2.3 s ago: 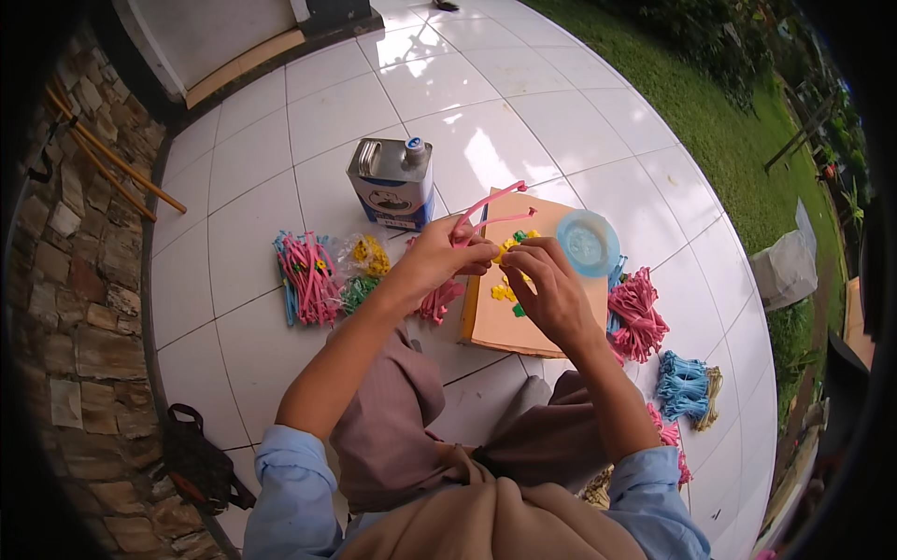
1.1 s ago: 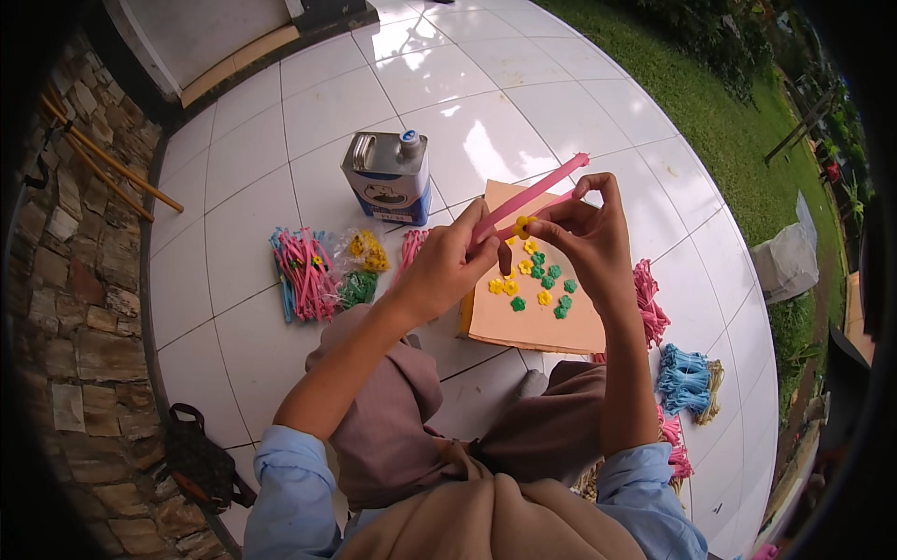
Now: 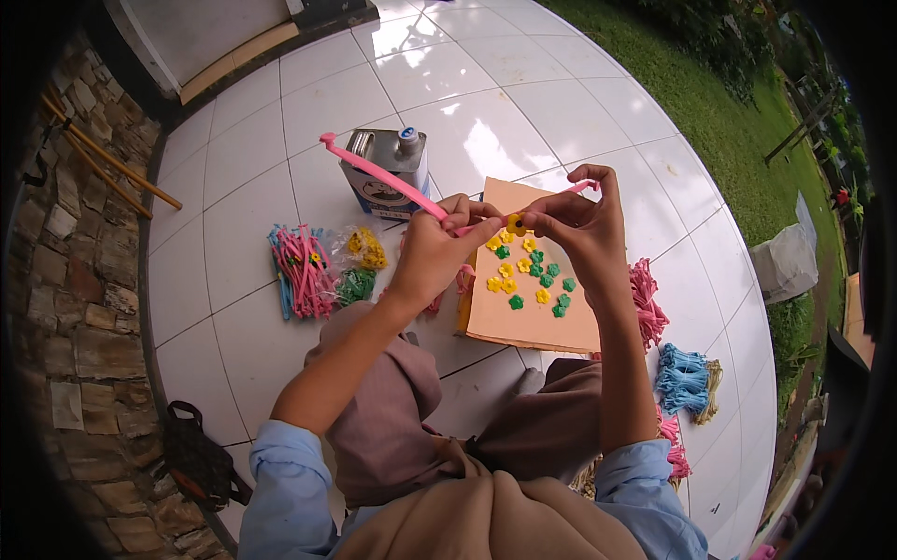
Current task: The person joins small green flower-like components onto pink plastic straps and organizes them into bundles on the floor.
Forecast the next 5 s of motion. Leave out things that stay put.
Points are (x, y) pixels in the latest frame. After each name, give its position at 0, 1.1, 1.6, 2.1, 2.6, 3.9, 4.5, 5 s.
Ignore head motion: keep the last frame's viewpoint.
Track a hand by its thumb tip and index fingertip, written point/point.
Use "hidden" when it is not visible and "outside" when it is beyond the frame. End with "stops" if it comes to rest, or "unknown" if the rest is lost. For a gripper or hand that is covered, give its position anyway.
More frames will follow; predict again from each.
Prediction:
pair of pink plastic straps: (451, 223) (441, 221) (449, 221) (428, 189) (391, 156) (406, 201) (395, 222) (407, 233)
yellow plastic flower: (514, 223) (501, 214) (510, 221) (472, 175) (434, 136) hidden (416, 278) (421, 296)
left hand: (494, 225)/(450, 231) (490, 222)/(443, 235) (494, 229)/(455, 237) (422, 178)/(390, 163) (392, 201)/(421, 200) (407, 194)/(425, 207) (401, 177)/(399, 213) (419, 198)/(401, 238)
right hand: (527, 213)/(569, 182) (505, 213)/(548, 182) (511, 220)/(548, 191) (476, 173)/(510, 141) (435, 130)/(468, 108) (513, 239)/(510, 219) (520, 307)/(523, 282) (524, 301)/(517, 283)

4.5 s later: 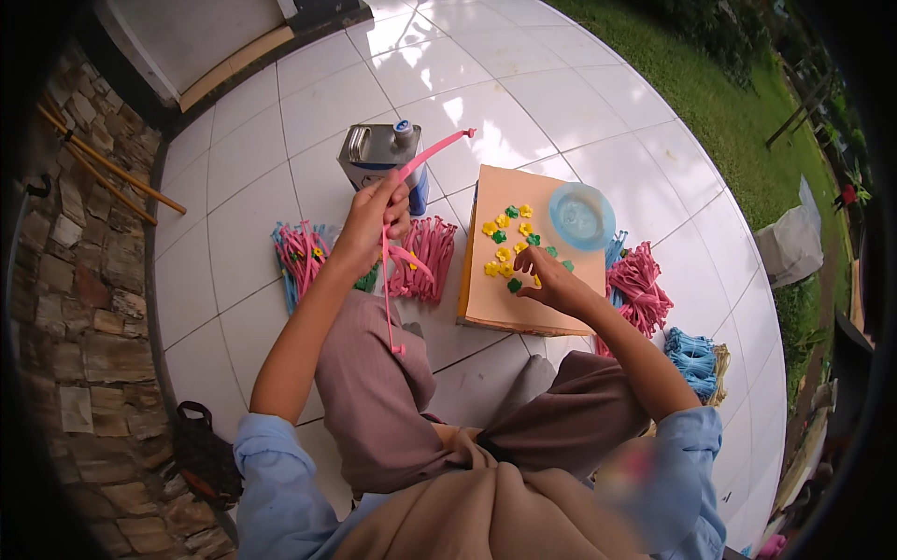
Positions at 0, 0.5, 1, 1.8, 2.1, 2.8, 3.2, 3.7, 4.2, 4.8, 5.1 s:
pair of pink plastic straps: (390, 210) (401, 219) (440, 228) (438, 232) (434, 231) (471, 234) (471, 231) (471, 233) (461, 240) (461, 245) (455, 248)
yellow plastic flower: (412, 265) (417, 280) (425, 298) (438, 328) (437, 320) hidden hidden hidden hidden hidden hidden
green plastic flower: (514, 284) (515, 275) (506, 222) (568, 175) (613, 169) (530, 200) (512, 216) (502, 215) (499, 213) (496, 220) (490, 228)
left hand: (393, 167)/(393, 202) (411, 186)/(395, 225) (482, 228)/(481, 220) (451, 207)/(441, 253) (444, 208)/(429, 253) (479, 222)/(484, 239) (482, 223)/(488, 236) (485, 223)/(492, 232) (493, 227)/(486, 230) (486, 227)/(490, 236) (480, 232)/(485, 244)
right hand: (519, 293)/(522, 267) (523, 287)/(516, 269) (525, 217)/(552, 191) (568, 185)/(605, 158) (615, 180)/(639, 161) (534, 211)/(571, 162) (522, 215)/(556, 161) (511, 215)/(551, 151) (505, 215)/(544, 155) (494, 226)/(517, 166) (491, 224)/(511, 178)

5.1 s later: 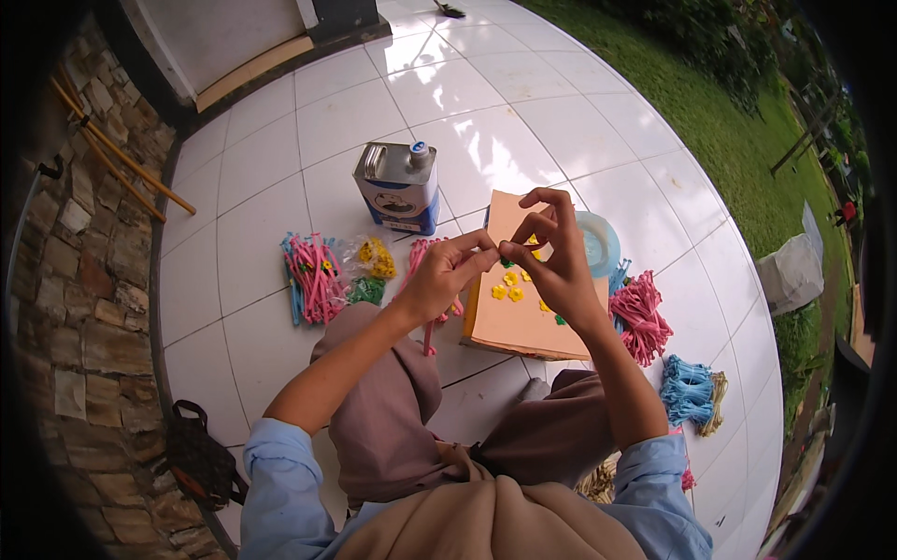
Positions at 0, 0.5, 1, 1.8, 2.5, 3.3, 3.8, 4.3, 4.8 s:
pair of pink plastic straps: (467, 269) (380, 218) (302, 259) (317, 271) (317, 271) hidden hidden hidden hidden
green plastic flower: (502, 251) (415, 187) (310, 266) (307, 264) (305, 263) hidden hidden hidden hidden
pair of pink plastic straps: hidden hidden hidden hidden (421, 266) (389, 185) (382, 209) (360, 214) (380, 213)
left hand: (491, 254)/(495, 266) (384, 215)/(382, 209) (293, 237)/(278, 233) (305, 266)/(278, 258) (406, 271)/(405, 251) (365, 167)/(365, 159) (359, 194)/(361, 200) (360, 193)/(363, 209) (382, 204)/(358, 201)
right hand: (502, 247)/(524, 204) (410, 191)/(424, 144) (320, 258)/(327, 244) (335, 252)/(341, 222) (426, 265)/(450, 246) (426, 212)/(439, 140) (446, 224)/(438, 164) (433, 206)/(450, 172) (487, 225)/(524, 164)

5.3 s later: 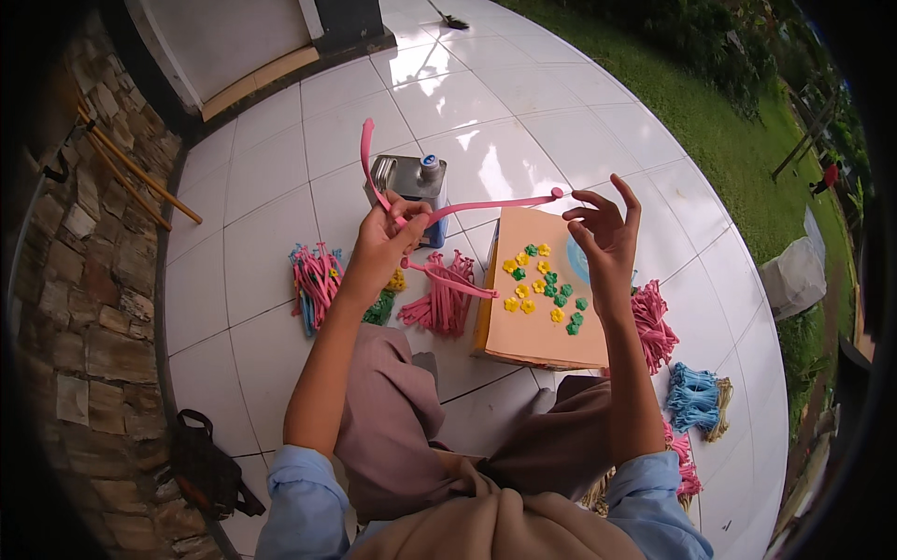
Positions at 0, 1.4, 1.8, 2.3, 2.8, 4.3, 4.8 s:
pair of pink plastic straps: (413, 227) (456, 254) (463, 247) (450, 243) (438, 255) (436, 255) (448, 223)
yellow plastic flower: hidden (493, 277) (513, 265) (516, 235) (498, 236) (483, 246) (477, 191)
left hand: (425, 217)/(397, 219) (491, 269)/(458, 264) (480, 250)/(464, 251) (474, 242)/(455, 245) (482, 248)/(443, 263) (478, 250)/(442, 266) (439, 245)/(434, 210)
right hand: (574, 220)/(611, 179) (495, 296)/(504, 254) (515, 271)/(534, 244) (523, 238)/(559, 199) (509, 232)/(550, 204) (487, 239)/(510, 208) (474, 186)/(493, 153)

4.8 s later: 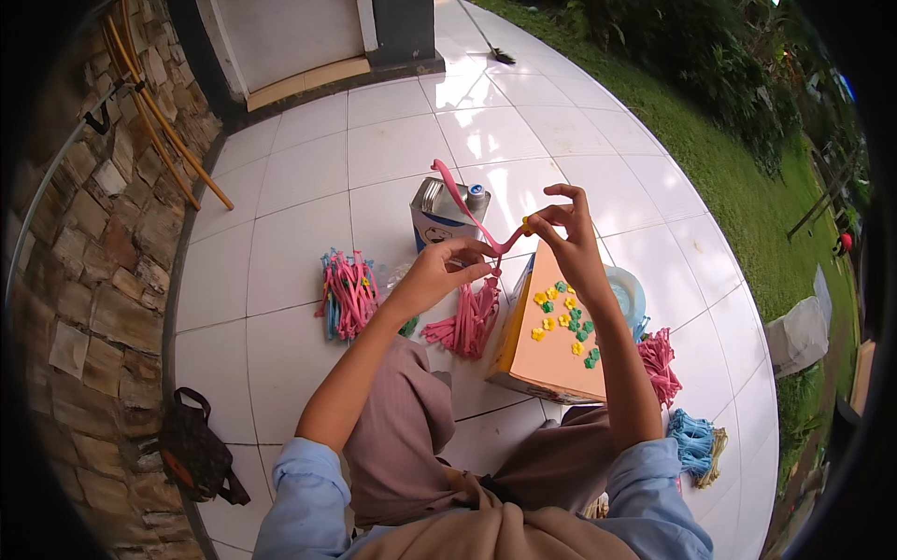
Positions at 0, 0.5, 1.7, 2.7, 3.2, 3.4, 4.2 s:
pair of pink plastic straps: (498, 251) (489, 226) (480, 245) (498, 287) (496, 295) (492, 285) (516, 285)
yellow plastic flower: (528, 225) (491, 191) hidden hidden hidden hidden hidden
green plastic flower: (547, 307) hidden (544, 305) (528, 289) (551, 270) (587, 252) (547, 259)
left hand: (487, 269)/(484, 237) (488, 218)/(472, 219) (485, 239)/(499, 234) (524, 280)/(525, 283) (507, 270)/(505, 282) (500, 263)/(496, 274) (531, 261)/(532, 265)
right hand: (527, 221)/(546, 194) (530, 239)/(548, 206) (544, 313)/(552, 290) (539, 286)/(548, 261) (558, 271)/(577, 252) (587, 257)/(607, 243) (556, 259)/(579, 244)

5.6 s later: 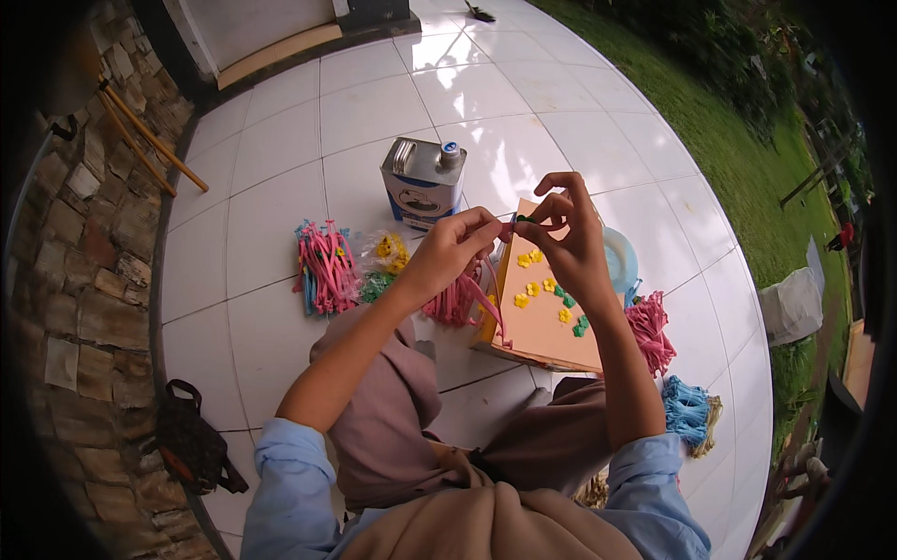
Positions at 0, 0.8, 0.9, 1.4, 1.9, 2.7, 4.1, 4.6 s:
pair of pink plastic straps: (481, 252) (322, 244) (326, 255) (316, 261) (316, 261) hidden hidden hidden
green plastic flower: (520, 220) (334, 251) (330, 255) (303, 252) (303, 252) hidden hidden hidden
pair of pink plastic straps: hidden hidden hidden hidden (447, 272) (443, 161) (474, 224) (444, 217)
left hand: (499, 231)/(500, 239) (306, 219)/(296, 215) (307, 245)/(300, 238) (361, 250)/(359, 240) (448, 273)/(444, 262) (442, 167)/(451, 158) (479, 237)/(465, 221) (467, 219)/(444, 218)
right hand: (516, 229)/(537, 190) (324, 259)/(336, 215) (324, 264)/(337, 227) (419, 246)/(427, 228) (450, 273)/(466, 257) (551, 176)/(576, 128) (607, 229)/(650, 191) (552, 285)/(548, 259)

